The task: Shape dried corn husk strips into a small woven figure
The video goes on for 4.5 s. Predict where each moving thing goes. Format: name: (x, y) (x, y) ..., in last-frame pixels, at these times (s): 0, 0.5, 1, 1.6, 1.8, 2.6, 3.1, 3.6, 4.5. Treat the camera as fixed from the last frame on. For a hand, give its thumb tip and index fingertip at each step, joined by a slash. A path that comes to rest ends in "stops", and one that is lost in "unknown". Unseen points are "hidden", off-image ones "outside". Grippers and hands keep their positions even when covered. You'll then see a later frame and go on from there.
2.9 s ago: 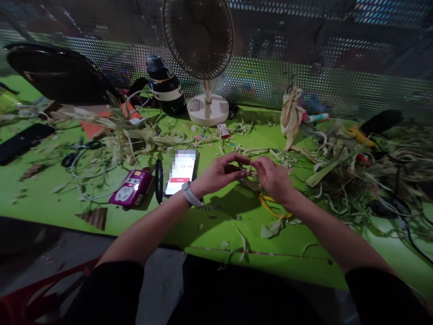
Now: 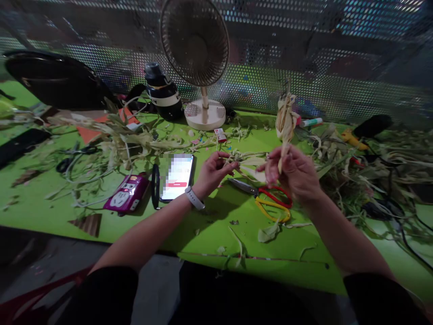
knotted bunch of corn husk strips: (242, 162) (239, 170) (244, 173) (245, 170) (245, 173) (253, 191) (256, 195) (243, 174) (248, 175)
left hand: (240, 165)/(232, 159) (241, 173)/(233, 166) (240, 175)/(234, 167) (242, 179)/(239, 171) (243, 183)/(242, 176) (254, 200)/(249, 199) (259, 199)/(257, 198) (244, 169)/(240, 170) (250, 182)/(250, 177)
right hand: (282, 155)/(261, 160) (243, 174)/(241, 161) (246, 178)/(242, 153) (250, 169)/(253, 154) (244, 172)/(243, 172) (246, 172)/(248, 175) (262, 148)/(265, 152) (247, 179)/(244, 175) (260, 151)/(256, 169)

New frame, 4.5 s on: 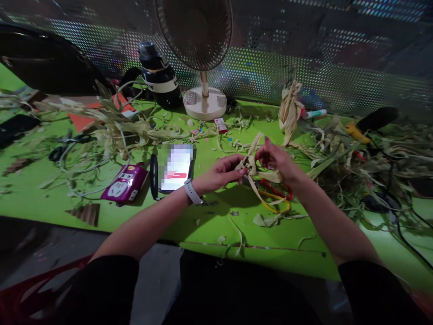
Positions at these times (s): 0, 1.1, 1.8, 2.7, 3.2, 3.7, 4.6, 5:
knotted bunch of corn husk strips: (250, 166) (247, 160) (250, 170) (240, 156) (240, 158) (250, 175) (253, 179) (247, 175)
left hand: (251, 173)/(252, 169) (249, 167)/(248, 163) (252, 168)/(253, 177) (241, 156)/(245, 156) (248, 162)/(241, 165) (256, 184)/(251, 192) (258, 175)/(257, 182) (253, 168)/(248, 176)
right hand: (262, 141)/(257, 161) (260, 153)/(256, 150) (252, 153)/(252, 154) (254, 150)/(250, 151) (256, 148)/(257, 148) (246, 166)/(245, 164) (259, 146)/(255, 167) (253, 171)/(259, 177)

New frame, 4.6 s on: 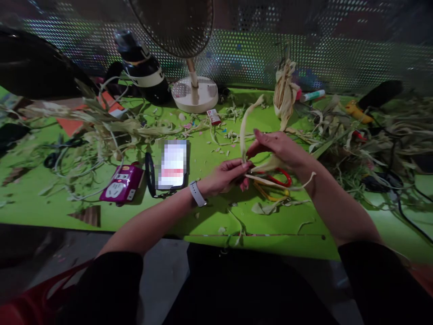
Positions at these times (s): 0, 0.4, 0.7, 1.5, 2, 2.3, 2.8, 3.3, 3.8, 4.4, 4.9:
knotted bunch of corn husk strips: (248, 170) (241, 166) (240, 165) (229, 146) (227, 145) (227, 146) (228, 142) (241, 158) (229, 145) (226, 146) (236, 165)
left hand: (252, 165)/(252, 172) (247, 158)/(244, 167) (245, 160)/(243, 169) (229, 144)/(229, 142) (228, 140)/(230, 137) (232, 143)/(237, 140) (235, 147)/(235, 142) (245, 161)/(243, 172) (237, 145)/(236, 150) (235, 147)/(232, 154) (246, 176)/(243, 179)
right hand: (250, 134)/(249, 157) (247, 161)/(255, 167) (250, 155)/(256, 160) (228, 161)/(235, 173) (229, 160)/(234, 174) (227, 166)/(237, 175) (247, 145)/(254, 154) (244, 139)/(246, 149) (240, 144)/(246, 150) (240, 156)/(245, 165) (239, 156)/(238, 148)

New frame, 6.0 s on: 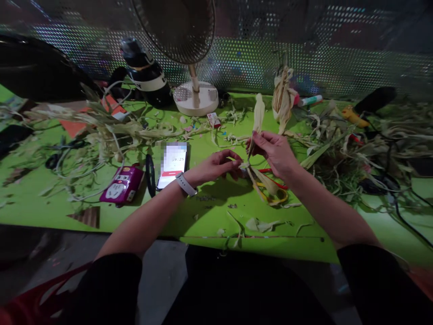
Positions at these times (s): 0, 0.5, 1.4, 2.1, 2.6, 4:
knotted bunch of corn husk strips: (247, 164) (246, 162) (247, 141) (241, 150) (238, 151) (235, 156)
left hand: (243, 163)/(241, 164) (241, 162)/(235, 170) (225, 143)/(222, 145) (239, 154)/(232, 167) (237, 150)/(239, 154) (238, 149)/(234, 159)
right hand: (253, 132)/(250, 144) (238, 162)/(244, 167) (246, 140)/(244, 145) (244, 144)/(241, 156) (240, 150)/(245, 150) (235, 164)/(237, 166)

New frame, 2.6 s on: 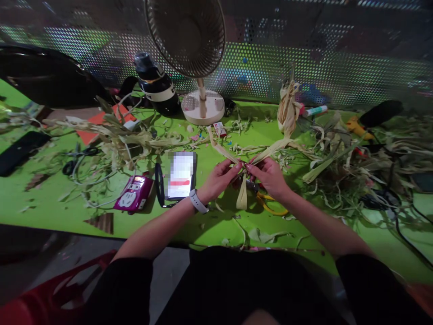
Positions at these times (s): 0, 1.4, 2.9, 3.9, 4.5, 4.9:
knotted bunch of corn husk strips: (244, 166) (241, 170) (246, 177) (237, 163) (241, 167) (241, 170)
left hand: (244, 166)/(244, 168) (244, 165)/(240, 173) (247, 176)/(246, 179) (238, 160)/(237, 163) (244, 167)/(242, 167) (244, 166)/(242, 168)
right hand: (246, 166)/(251, 164) (241, 178)/(243, 179) (254, 163)/(244, 165) (245, 175)/(240, 178) (239, 175)/(244, 181) (238, 177)/(246, 186)

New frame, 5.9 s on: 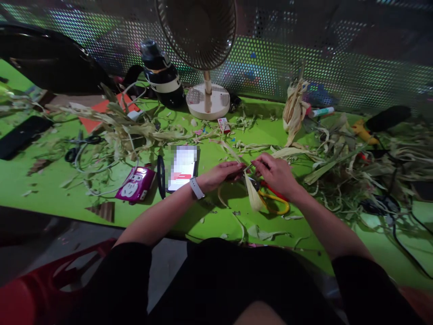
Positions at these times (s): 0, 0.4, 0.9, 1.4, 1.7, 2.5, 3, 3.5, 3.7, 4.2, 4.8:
knotted bunch of corn husk strips: (245, 171) (246, 175) (250, 178) (256, 171) (254, 173) (259, 174) (267, 156) (248, 175) (247, 177) (254, 171) (254, 173)
left hand: (246, 165)/(245, 173) (252, 176)/(245, 184) (255, 186)/(253, 191) (247, 165)/(247, 168) (247, 165)/(243, 166) (206, 172)/(190, 148) (215, 152)/(215, 148) (250, 166)/(252, 169) (247, 167)/(249, 169) (251, 174)/(246, 182) (251, 176)/(248, 181)
right hand: (252, 162)/(253, 167) (267, 154)/(261, 153) (248, 169)/(247, 170) (260, 153)/(259, 156) (247, 172)/(248, 174) (250, 174)/(252, 179) (267, 151)/(261, 158) (250, 176)/(245, 179) (248, 177)/(244, 182) (254, 169)/(249, 169) (255, 170)/(254, 168)

